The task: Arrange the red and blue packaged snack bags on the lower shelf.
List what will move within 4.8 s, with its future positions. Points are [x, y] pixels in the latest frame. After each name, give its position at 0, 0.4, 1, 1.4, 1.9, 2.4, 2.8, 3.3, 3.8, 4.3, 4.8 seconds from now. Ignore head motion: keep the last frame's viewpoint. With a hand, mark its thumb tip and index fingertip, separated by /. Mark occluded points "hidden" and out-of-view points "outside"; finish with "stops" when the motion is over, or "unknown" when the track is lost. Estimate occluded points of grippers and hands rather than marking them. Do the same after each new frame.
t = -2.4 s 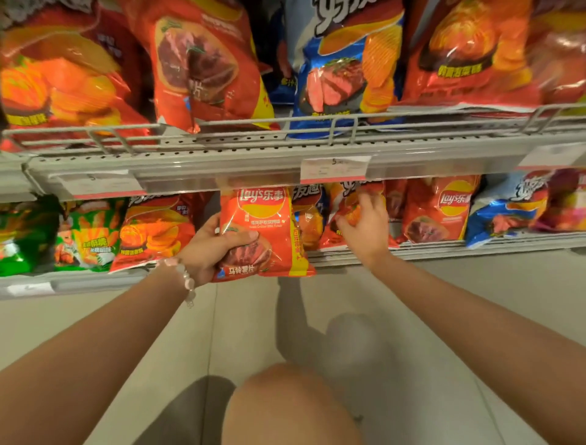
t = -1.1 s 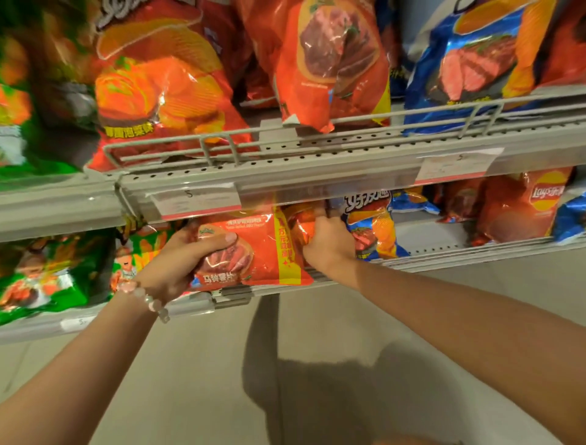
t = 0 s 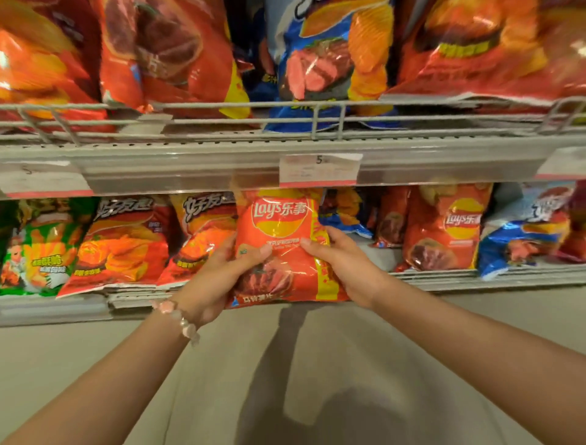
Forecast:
red Lay's chip bag: [284, 246] [363, 246] [384, 234] [374, 239] [301, 244] [278, 248] [302, 241] [363, 244] [442, 243] [531, 232] [520, 222]
blue Haoyouqu chip bag: [522, 225] [522, 225] [518, 225] [547, 225] [442, 242] [349, 231] [353, 232] [357, 241] [361, 251] stops
left hand: [277, 253]/[266, 237] [363, 257]/[354, 247] [389, 238]/[370, 227] [376, 246]/[360, 226] [306, 249]/[291, 233] [282, 267]/[269, 241] [311, 251]/[293, 239] [373, 244]/[356, 238] [478, 245]/[441, 235] [462, 189]/[518, 110] [452, 185]/[517, 100]
right hand: [298, 242]/[300, 232] [388, 248]/[374, 245] [496, 230]/[568, 204] [529, 227]/outside [430, 244]/[477, 219] [342, 228]/[383, 203] [339, 232]/[385, 213] [382, 231]/[386, 209] [462, 241]/[457, 213] [558, 231]/[557, 204] [536, 223]/[538, 211]

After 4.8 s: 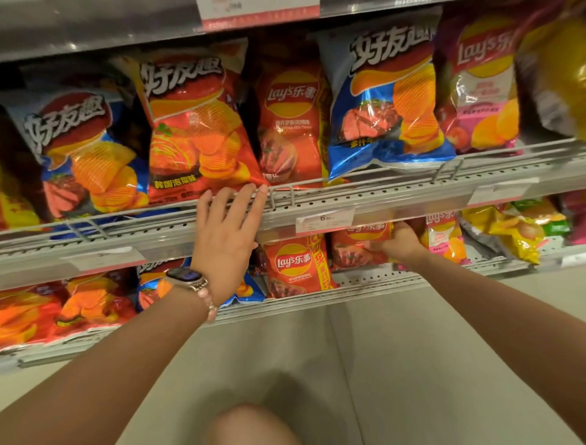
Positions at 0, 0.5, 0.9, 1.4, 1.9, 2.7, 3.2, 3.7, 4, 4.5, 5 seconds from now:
red Lay's chip bag: [362, 244] [362, 253] stops
red Haoyouqu chip bag: [197, 124] [197, 124] [197, 124] [207, 130] [206, 129] [50, 172] [55, 162] [102, 160] [99, 159] [57, 167] [9, 174]
blue Haoyouqu chip bag: [386, 96] [386, 96] [386, 96] [379, 107] [376, 105] [194, 136] [166, 137] [162, 139] stops
red Lay's chip bag: [14, 202] [14, 202] [14, 202] [14, 202] [14, 202] [14, 202] [14, 202] [14, 202] outside outside outside
left hand: [244, 244]/[255, 184] [238, 244]/[255, 187] [257, 246]/[259, 190] [247, 180]/[191, 103] [232, 152]/[163, 76] [52, 220]/outside [23, 217]/outside outside outside outside outside
right hand: [362, 249]/[372, 234] [360, 268]/[369, 247] [353, 261]/[367, 237] [369, 139]/[403, 54] [365, 134]/[398, 55] [180, 158]/[199, 102] [98, 146]/[161, 87] [27, 174]/[91, 96] [16, 163]/[79, 86] outside/[1, 118] outside

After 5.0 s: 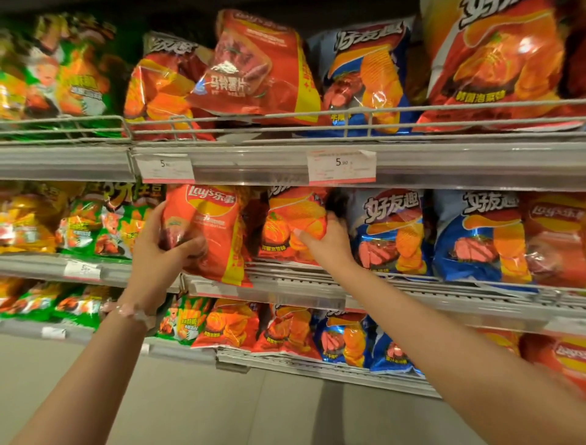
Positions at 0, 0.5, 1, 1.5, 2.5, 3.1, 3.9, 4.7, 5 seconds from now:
blue Haoyouqu chip bag: [481, 239] [481, 239] [481, 239] [481, 239] [465, 240] [473, 253] stops
red Lay's chip bag: [209, 231] [246, 237] [365, 250] [585, 264] outside outside stops
red Haoyouqu chip bag: [494, 62] [494, 62] [494, 62] [494, 62] [494, 62] [494, 62] [494, 62] [512, 45] [512, 21]
left hand: [203, 240]/[177, 200] [240, 252]/[214, 213] [371, 284]/[327, 213] [562, 354]/[508, 229] [483, 293]/[505, 229] outside outside [574, 74]/[471, 5] [549, 52]/outside
right hand: [293, 230]/[313, 213] [296, 214]/[316, 198] [374, 249]/[396, 215] outside outside outside outside outside outside

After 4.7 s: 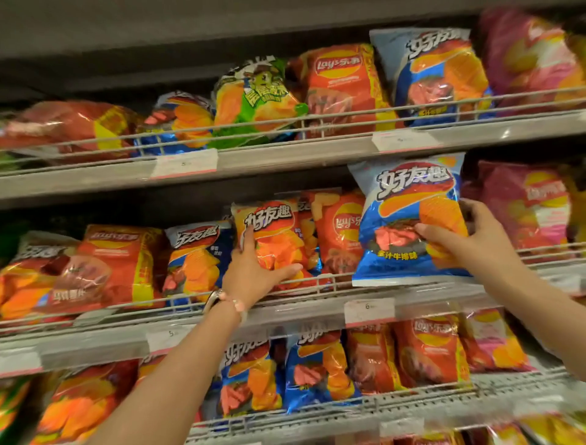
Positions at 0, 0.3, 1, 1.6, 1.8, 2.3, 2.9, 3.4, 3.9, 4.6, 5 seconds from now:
blue Haoyouqu chip bag: [412, 220] [365, 224] [273, 235] [265, 244] stops
red Haoyouqu chip bag: [275, 243] [273, 233] [215, 221] [234, 226] [237, 231] [237, 228] [166, 238] [161, 253] [146, 264] stops
red Lay's chip bag: [108, 271] [108, 271] [108, 271] [108, 271] [108, 271] [126, 265] [14, 263] [7, 263] [136, 255] [392, 214] [431, 205]
left hand: [300, 265]/[248, 222] [287, 252]/[242, 210] [204, 231]/[170, 185] [221, 244]/[180, 194] [184, 255]/[162, 205] [138, 278]/[92, 239] [21, 291]/outside outside [121, 295]/[78, 241] [349, 300]/[337, 225] [362, 292]/[348, 224]
right hand: [414, 227]/[444, 202] [361, 234]/[397, 201] [268, 239]/[301, 215] [204, 227]/[239, 198] [209, 238]/[240, 201] [203, 232]/[235, 206] [121, 238]/[154, 212] [108, 265]/[149, 237] [91, 253]/[157, 218] [393, 206]/[400, 195] [446, 201]/[452, 183]

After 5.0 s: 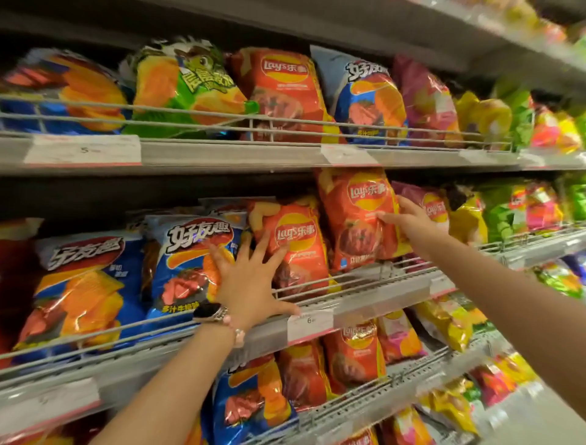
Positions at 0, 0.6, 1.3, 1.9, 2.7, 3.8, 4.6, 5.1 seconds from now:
red Lay's chip bag: [362, 217] [353, 231] [368, 230] [368, 230] [368, 230] hidden hidden hidden
blue Haoyouqu chip bag: [363, 99] [363, 99] [363, 99] [359, 118] [351, 143] [306, 128] [186, 172] [203, 132]
green and white cartoon chip bag: [186, 90] [186, 90] [186, 90] [186, 90] [186, 90] [191, 43] outside outside
left hand: [306, 306]/[289, 235] [307, 306]/[288, 236] [343, 140]/[323, 76] [322, 97]/[295, 73] [320, 107]/[246, 95] [226, 44]/[138, 33] outside outside
right hand: [375, 214]/[379, 198] [373, 238]/[371, 230] [333, 115]/[333, 98] [384, 85]/[388, 70] [372, 102]/[368, 92] [338, 37]/[339, 37] [185, 79]/[211, 96] outside

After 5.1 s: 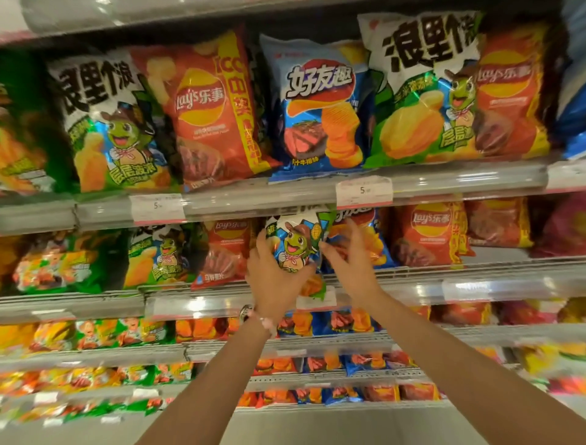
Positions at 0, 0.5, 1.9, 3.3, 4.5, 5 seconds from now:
green and white cartoon chip bag: [295, 248] [311, 248] [229, 250] stops
red Lay's chip bag: [224, 252] [224, 252] [167, 254] [363, 249] [520, 224] [497, 229]
left hand: [316, 265]/[268, 230] [296, 249]/[264, 225] [168, 260]/[145, 224] [366, 280]/[344, 218] [426, 274]/[445, 212] [423, 266]/[442, 215]
right hand: [322, 245]/[335, 220] [314, 237]/[327, 217] [223, 245]/[238, 236] [366, 248]/[390, 221] [530, 215]/[544, 191] [510, 234]/[511, 213]

